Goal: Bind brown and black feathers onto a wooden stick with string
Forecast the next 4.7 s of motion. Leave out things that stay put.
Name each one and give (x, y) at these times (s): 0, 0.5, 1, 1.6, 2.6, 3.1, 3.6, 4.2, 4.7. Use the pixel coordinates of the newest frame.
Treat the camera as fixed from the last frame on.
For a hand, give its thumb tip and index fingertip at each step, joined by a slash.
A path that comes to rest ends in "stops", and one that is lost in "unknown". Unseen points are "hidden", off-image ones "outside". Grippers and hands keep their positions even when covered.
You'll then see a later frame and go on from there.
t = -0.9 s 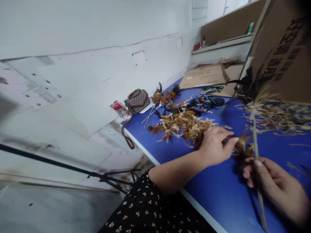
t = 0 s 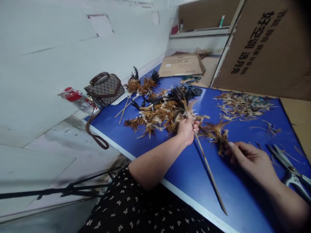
wooden stick with black and brown feathers: (193, 131) (203, 136) (202, 128) (208, 115) (185, 125) (187, 124) (187, 121) (197, 125) (199, 125)
bunch of brown feathers: (216, 135) (212, 134) (223, 138) stops
left hand: (192, 115)/(193, 119) (210, 120)/(203, 125) (207, 118)/(203, 121) (220, 102)/(212, 114) (193, 108)/(191, 115) (196, 108)/(191, 115) (198, 109)/(189, 114) (205, 112)/(197, 116) (206, 115)/(200, 123)
right hand: (226, 146)/(227, 154) (219, 134)/(225, 139) (203, 110)/(208, 112) (215, 102)/(217, 105) (209, 119)/(207, 120) (205, 121)/(203, 122) (208, 112)/(208, 116) (202, 115)/(201, 118) unknown

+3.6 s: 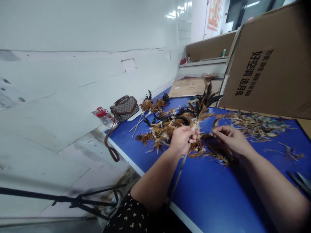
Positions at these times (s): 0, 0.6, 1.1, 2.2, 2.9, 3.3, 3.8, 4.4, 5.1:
wooden stick with black and brown feathers: (191, 138) (201, 143) (203, 143) (209, 141) (208, 144) (206, 145) (212, 141) (222, 140) (200, 136)
small brown feather tuft: hidden hidden hidden (201, 127) (199, 129) (205, 133) hidden hidden hidden
left hand: (200, 127)/(193, 132) (207, 131)/(201, 133) (209, 134)/(204, 141) (207, 131)/(200, 136) (206, 135)/(200, 139) (214, 142)/(209, 144) (217, 134)/(214, 139) (228, 132)/(228, 133) (207, 128)/(205, 130)
right hand: (211, 130)/(214, 134) (204, 134)/(205, 136) unknown

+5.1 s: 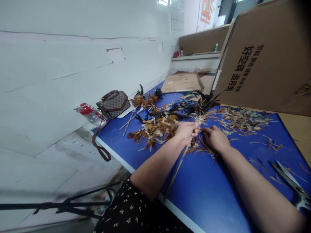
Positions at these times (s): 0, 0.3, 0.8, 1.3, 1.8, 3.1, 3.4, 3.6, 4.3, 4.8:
wooden stick with black and brown feathers: (193, 132) (193, 130) (197, 133) (197, 135) (198, 136) stops
small brown feather tuft: (203, 135) (208, 127) (215, 118) (215, 122) (218, 124) hidden hidden hidden hidden hidden
left hand: (200, 124)/(198, 126) (200, 124)/(198, 125) (202, 127)/(203, 127) (203, 130)/(204, 129) (203, 129)/(204, 131) (205, 128)/(203, 132) (206, 127)/(204, 132) (206, 127)/(203, 132) (205, 131)/(204, 133) (208, 129)/(204, 134)
right hand: (204, 132)/(201, 132) (208, 128)/(211, 132) (207, 124)/(209, 126) (205, 125)/(209, 127) (206, 126)/(210, 123) (208, 130)/(213, 133) (205, 128)/(213, 131) (205, 130)/(211, 129) (203, 124)/(212, 132) (204, 122)/(207, 126)

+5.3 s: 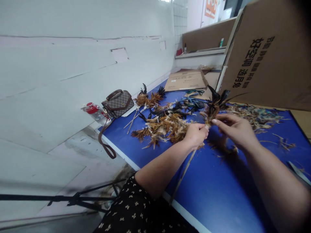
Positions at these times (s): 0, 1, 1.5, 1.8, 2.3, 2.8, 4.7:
wooden stick with black and brown feathers: (203, 133) (206, 130) (209, 131) (208, 130) (207, 129) (208, 132) (203, 132)
right hand: (213, 119)/(215, 118) (217, 120)/(217, 123) (212, 118)/(217, 125) (213, 120)/(217, 125) (213, 119)/(216, 122) (220, 118)/(225, 116) (209, 121)/(207, 130)

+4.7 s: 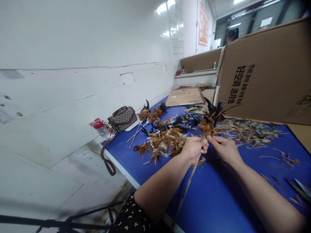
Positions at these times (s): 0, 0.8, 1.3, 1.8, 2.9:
wooden stick with black and brown feathers: (202, 146) (199, 148) (191, 146) (198, 147) (204, 149)
bunch of brown feathers: (217, 160) (217, 160) (215, 159) (210, 133) (209, 133)
left hand: (213, 139)/(206, 145) (205, 145)/(205, 145) (197, 141)/(197, 140) (205, 140)/(201, 143) (213, 148)/(210, 150)
right hand: (206, 135)/(206, 144) (207, 137)/(208, 146) (225, 161)/(221, 160) (212, 137)/(212, 135) (206, 138)/(215, 141)

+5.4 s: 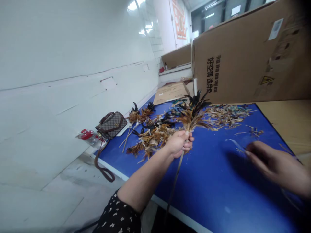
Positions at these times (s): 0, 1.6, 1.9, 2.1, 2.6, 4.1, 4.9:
wooden stick with black and brown feathers: (186, 140) (232, 175) (212, 137) (211, 142) (216, 143) (211, 163) (208, 158)
translucent white string: (238, 146) (236, 160) (223, 146) (217, 150) (225, 145) (217, 159) (218, 155)
left hand: (194, 130)/(189, 136) (221, 177)/(228, 180) (212, 136)/(213, 145) (210, 149)/(211, 147) (222, 142)/(219, 149) (215, 159)/(216, 165) (212, 152)/(214, 156)
right hand: (241, 154)/(244, 156) (235, 149)/(240, 153) (221, 152)/(228, 155) (221, 160)/(230, 169) (226, 145)/(231, 145) (220, 159)/(222, 166) (222, 160)/(220, 160)

